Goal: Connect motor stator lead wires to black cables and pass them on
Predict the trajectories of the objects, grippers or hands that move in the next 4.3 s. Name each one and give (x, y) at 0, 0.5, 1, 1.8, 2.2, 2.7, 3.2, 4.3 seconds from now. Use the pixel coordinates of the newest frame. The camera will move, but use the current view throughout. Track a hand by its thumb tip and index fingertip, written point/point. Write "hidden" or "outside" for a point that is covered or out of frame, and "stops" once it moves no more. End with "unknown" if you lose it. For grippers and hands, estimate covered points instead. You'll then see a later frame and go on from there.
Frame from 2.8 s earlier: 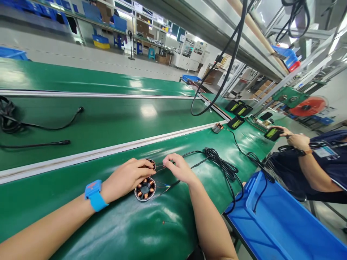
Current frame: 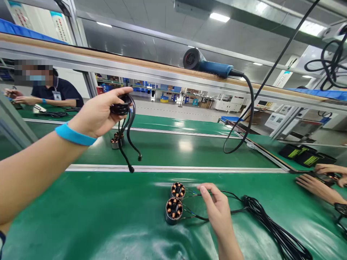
bundle of coiled black cables: (122, 109) (174, 176) (174, 187) (218, 201) (286, 188) (270, 218) (277, 224) (277, 224)
pair of copper-wound motor stators: (117, 140) (117, 140) (134, 147) (164, 154) (183, 158) (187, 173) stops
left hand: (124, 103)/(131, 90) (165, 193)/(181, 157) (137, 152)/(132, 141) unknown
right hand: (202, 187)/(197, 189) (186, 158)/(170, 161) (168, 203)/(170, 173) (241, 234)/(227, 202) (300, 210)/(301, 196) (291, 244)/(289, 222) (217, 189)/(212, 189) (196, 167)/(196, 172)

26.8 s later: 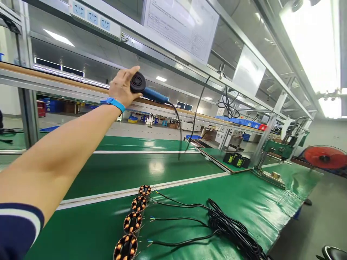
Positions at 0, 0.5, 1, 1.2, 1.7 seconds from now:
blue corded heat gun: (149, 90) (134, 91) stops

